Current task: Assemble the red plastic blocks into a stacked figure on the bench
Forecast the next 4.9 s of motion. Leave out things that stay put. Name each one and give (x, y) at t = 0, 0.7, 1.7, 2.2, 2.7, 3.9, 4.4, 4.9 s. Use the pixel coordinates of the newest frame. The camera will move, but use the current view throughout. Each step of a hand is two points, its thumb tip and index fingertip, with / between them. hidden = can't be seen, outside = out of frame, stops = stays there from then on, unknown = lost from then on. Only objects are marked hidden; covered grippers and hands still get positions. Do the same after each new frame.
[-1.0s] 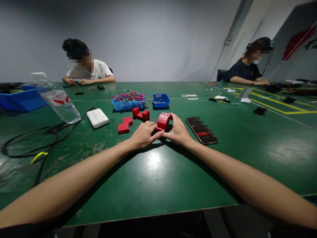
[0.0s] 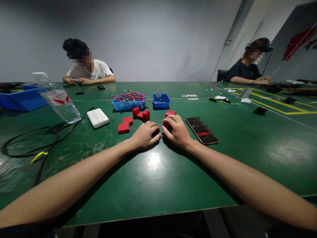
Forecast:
assembled red plastic block: (170, 118) (174, 113) stops
red U-shaped plastic base: (141, 116) (141, 116) (143, 115) (158, 121) (158, 123) (161, 126) stops
left hand: (160, 136)/(160, 132) (158, 133)/(157, 127) (155, 128)/(151, 123) (159, 133)/(157, 134) (156, 127)/(153, 128) (158, 128)/(160, 127) stops
right hand: (163, 127)/(162, 123) (166, 127)/(168, 115) (160, 135)/(156, 132) (162, 131)/(161, 119) (162, 134)/(159, 125) (162, 125)/(158, 128) (161, 125)/(160, 131) (162, 125)/(161, 133)

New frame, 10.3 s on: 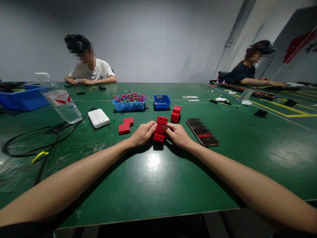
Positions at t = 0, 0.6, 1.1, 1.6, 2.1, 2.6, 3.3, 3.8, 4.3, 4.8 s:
red U-shaped plastic base: (160, 129) (160, 129) (160, 129) (168, 122) (161, 122) (161, 119) (161, 132) (161, 124) (164, 122) (162, 119)
left hand: (157, 125)/(158, 131) (157, 126)/(158, 131) (157, 126)/(157, 131) (161, 131)/(163, 130) (157, 124)/(157, 126) (159, 128)/(154, 118) (163, 144)/(160, 125) (161, 129)/(157, 120) (160, 130)/(159, 124) (159, 127)/(156, 118)
right hand: (163, 126)/(163, 134) (163, 126)/(163, 134) (162, 130)/(161, 133) (166, 121)/(166, 127) (164, 121)/(163, 126) (170, 117)/(164, 119) (162, 133)/(160, 129) (165, 126)/(163, 124) (169, 126)/(169, 114) (167, 123)/(171, 112)

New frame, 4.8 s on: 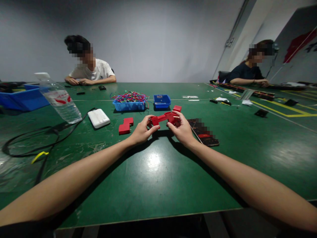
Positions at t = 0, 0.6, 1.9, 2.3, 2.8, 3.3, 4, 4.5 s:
red U-shaped plastic base: (162, 119) (160, 120) (158, 123) (158, 123) (159, 125) (159, 124) (169, 126) (168, 125)
left hand: (160, 127)/(156, 118) (158, 125)/(156, 120) (152, 126)/(153, 119) (154, 127)/(152, 117) (158, 131)/(154, 117) (157, 125)/(153, 115) (163, 138)/(163, 131) (161, 130)/(157, 126)
right hand: (167, 123)/(171, 112) (165, 125)/(169, 112) (159, 133)/(162, 118) (163, 130)/(164, 117) (170, 131)/(164, 116) (163, 131)/(165, 114) (168, 121)/(167, 118) (167, 123)/(168, 116)

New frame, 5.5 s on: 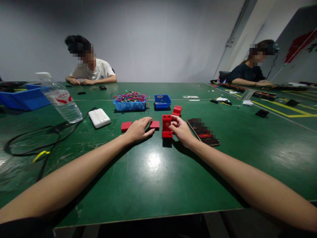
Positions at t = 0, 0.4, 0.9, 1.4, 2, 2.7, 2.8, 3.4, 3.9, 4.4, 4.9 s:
red U-shaped plastic base: (167, 126) (165, 128) (162, 130) (158, 126) stops
red plastic plug-in module: (155, 126) (160, 130) (164, 128) (168, 127) (169, 121) (168, 122) (168, 120) (168, 120) (170, 121) (173, 126) (171, 122)
left hand: (154, 130)/(154, 121) (157, 135)/(160, 124) (164, 144)/(162, 118) (160, 139)/(156, 116) (160, 138)/(154, 115) (161, 139)/(156, 116) stops
right hand: (166, 124)/(168, 117) (164, 126)/(165, 116) (164, 127)/(161, 119) (166, 132)/(165, 119) (175, 114)/(171, 120) (170, 116)/(171, 122) (168, 119)/(171, 119) (169, 117)/(170, 119) (174, 112)/(170, 124) (176, 113)/(170, 123) (173, 113)/(172, 125)

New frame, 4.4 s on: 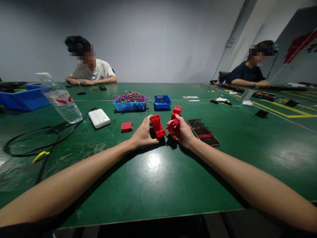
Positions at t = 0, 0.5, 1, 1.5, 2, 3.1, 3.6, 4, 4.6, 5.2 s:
red plastic plug-in module: (173, 127) (171, 123) (168, 122) (166, 123) (167, 123) (167, 123) (167, 123) (167, 123) (167, 125) (167, 126)
right hand: (176, 113)/(170, 124) (173, 114)/(172, 125) (167, 122)/(169, 124) (164, 125)/(170, 126) (165, 126)/(172, 127) (166, 123)/(164, 121) (166, 123)/(164, 124) (167, 122)/(164, 126) (165, 126)/(164, 129) (162, 128)/(164, 134)

